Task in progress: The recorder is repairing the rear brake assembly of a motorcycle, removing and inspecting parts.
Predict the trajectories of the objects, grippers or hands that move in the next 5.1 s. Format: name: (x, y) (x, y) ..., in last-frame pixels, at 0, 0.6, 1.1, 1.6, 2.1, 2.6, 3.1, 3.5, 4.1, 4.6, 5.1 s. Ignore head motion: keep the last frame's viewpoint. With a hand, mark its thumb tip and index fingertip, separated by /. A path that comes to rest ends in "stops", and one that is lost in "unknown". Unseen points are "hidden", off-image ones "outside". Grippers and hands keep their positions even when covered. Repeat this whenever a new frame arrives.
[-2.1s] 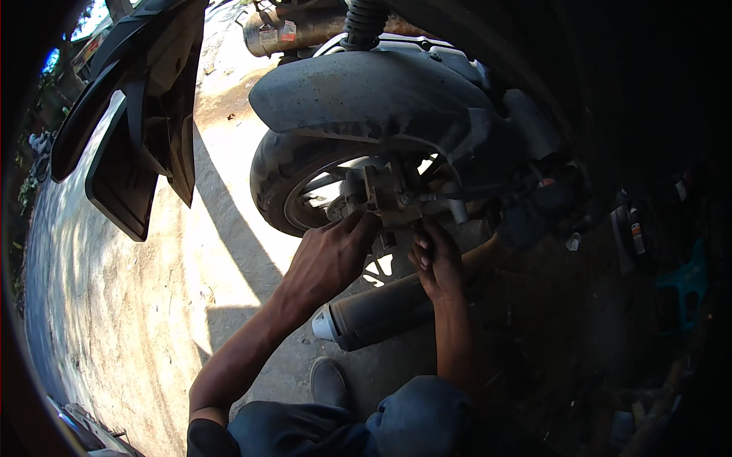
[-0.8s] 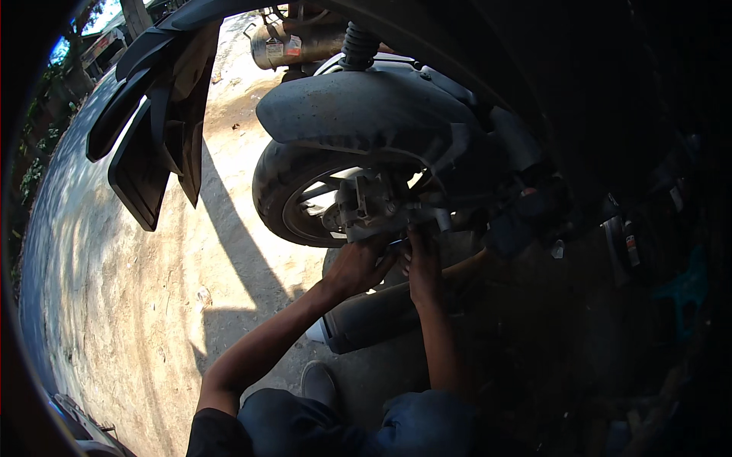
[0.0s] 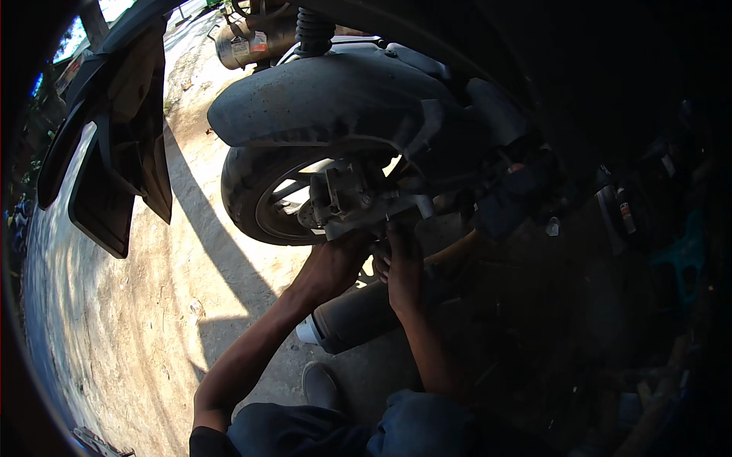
slim metal wrench: (375, 240) (379, 213) (373, 221) (373, 230) (376, 217) (379, 224) (381, 229) (383, 233) hidden hidden hidden
left hand: (368, 245)/(370, 233) (366, 231)/(373, 227) (379, 243)/(368, 231) (372, 241)/(373, 231) (367, 236)/(371, 233) (395, 230)/(399, 232) (395, 231)/(394, 228) (391, 239)/(382, 216) (386, 236)/(385, 225) (400, 230)/(400, 227) (393, 231)/(390, 219)
right hand: (391, 222)/(383, 235) (398, 211)/(396, 233) (397, 213)/(385, 227) (389, 215)/(376, 226) (394, 213)/(390, 236) (401, 217)/(399, 228) (400, 218)/(393, 209) (398, 214)/(394, 205) (396, 205)/(389, 208) (405, 211)/(396, 204) (397, 208)/(393, 204)

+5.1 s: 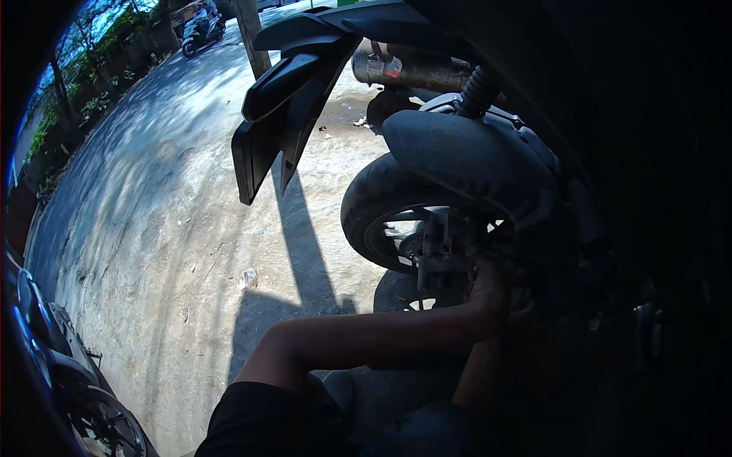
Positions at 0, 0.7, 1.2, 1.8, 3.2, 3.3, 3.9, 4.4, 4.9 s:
left hand: (489, 296)/(491, 285) (493, 302)/(497, 291) (485, 301)/(483, 293) (480, 297)/(481, 293) (488, 295)/(488, 290) (491, 296)/(490, 290) (487, 299)/(485, 285) (483, 295)/(483, 295) (467, 300)/(471, 294)

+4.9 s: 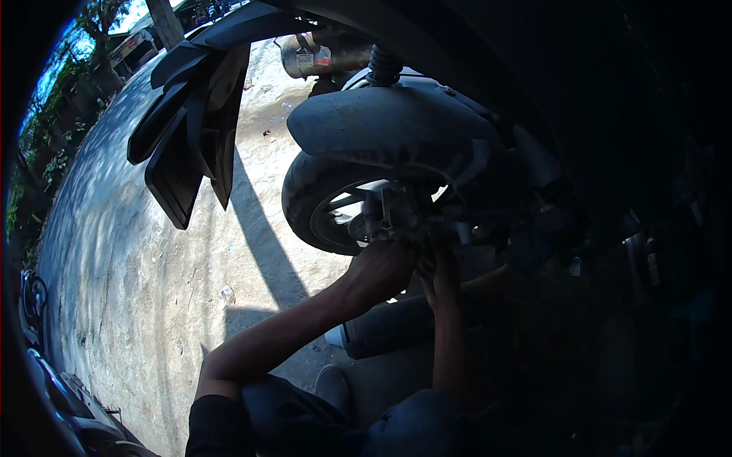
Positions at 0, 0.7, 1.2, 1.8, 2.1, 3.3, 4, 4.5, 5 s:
slim metal wrench: hidden hidden hidden hidden (417, 255) hidden (413, 254) (412, 253) (398, 248)
left hand: (404, 267)/(407, 259) (436, 262)/(434, 260) (423, 262)/(424, 255) (432, 258)/(429, 246) (422, 259)/(416, 253) (407, 259)/(406, 254) (420, 250)/(417, 249) (417, 258)/(416, 253) (379, 251)/(374, 257)

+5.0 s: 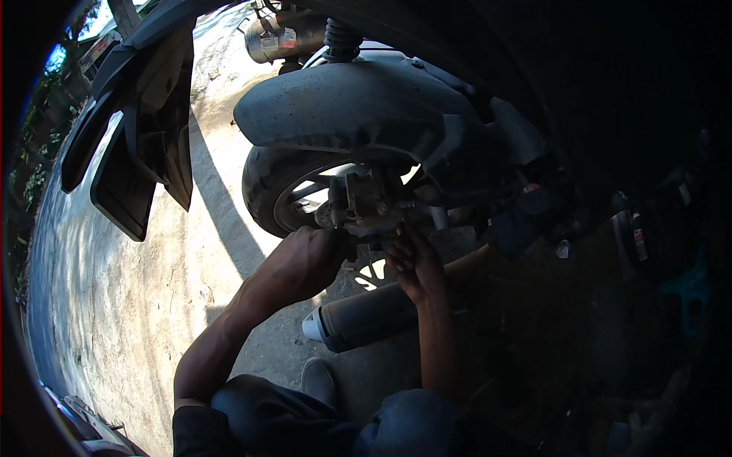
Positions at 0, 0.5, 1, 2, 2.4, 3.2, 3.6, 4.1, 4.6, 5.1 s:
left hand: (347, 244)/(343, 249) (336, 244)/(337, 249) (345, 250)/(344, 248) (331, 241)/(317, 228) (342, 250)/(347, 248) (353, 232)/(341, 235) (346, 233)/(336, 231) (347, 248)/(352, 250) (342, 244)/(339, 253) (341, 229)/(331, 235)

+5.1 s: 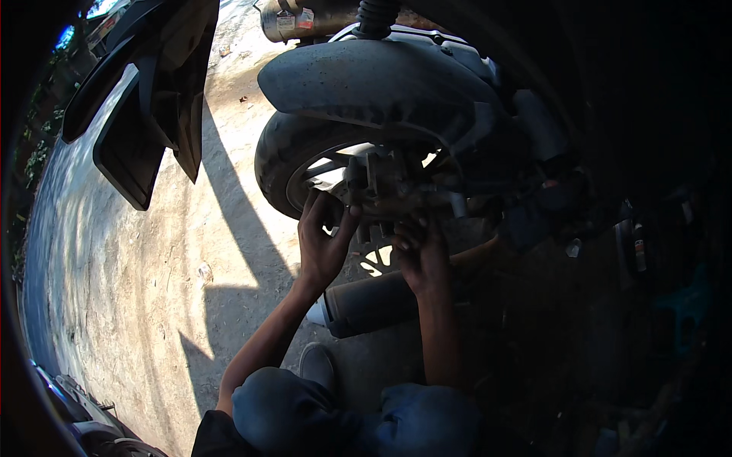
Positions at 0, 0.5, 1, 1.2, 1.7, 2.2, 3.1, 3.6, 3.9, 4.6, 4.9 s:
slim metal wrench: (380, 215) (385, 232) (383, 224) (382, 220) (384, 236) (389, 218) (384, 224) (379, 228) (383, 223) (389, 220) (390, 224)
left hand: (359, 209)/(347, 215) (357, 233)/(357, 237) (356, 221)/(355, 223) (359, 217)/(354, 217) (357, 235)/(361, 240) (361, 217)/(352, 223) (357, 225)/(349, 232) (349, 224)/(357, 229) (353, 227)/(358, 226) (366, 226)/(365, 221) (363, 231)/(361, 232)
right hand: (431, 205)/(425, 223) (424, 210)/(409, 222) (431, 208)/(423, 230) (431, 206)/(425, 227) (429, 211)/(410, 221) (431, 206)/(426, 225) (430, 206)/(426, 230) (426, 208)/(413, 225) (437, 211)/(424, 219) (436, 211)/(424, 224) (433, 211)/(424, 228)

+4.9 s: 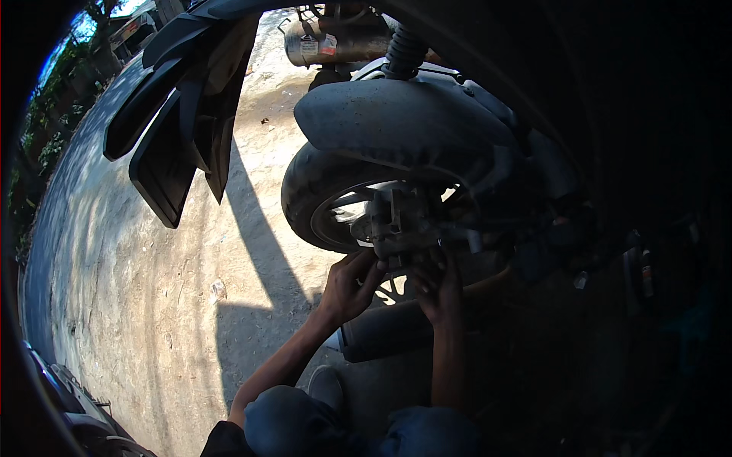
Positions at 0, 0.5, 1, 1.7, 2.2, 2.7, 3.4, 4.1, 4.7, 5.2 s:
left hand: (381, 263)/(378, 264) (374, 248)/(373, 250) (369, 258)/(371, 253) (369, 253)/(367, 259) (367, 263)/(367, 275) (359, 254)/(363, 265) (373, 264)/(373, 274) (368, 256)/(371, 269) (369, 264)/(374, 274) (367, 264)/(372, 280)

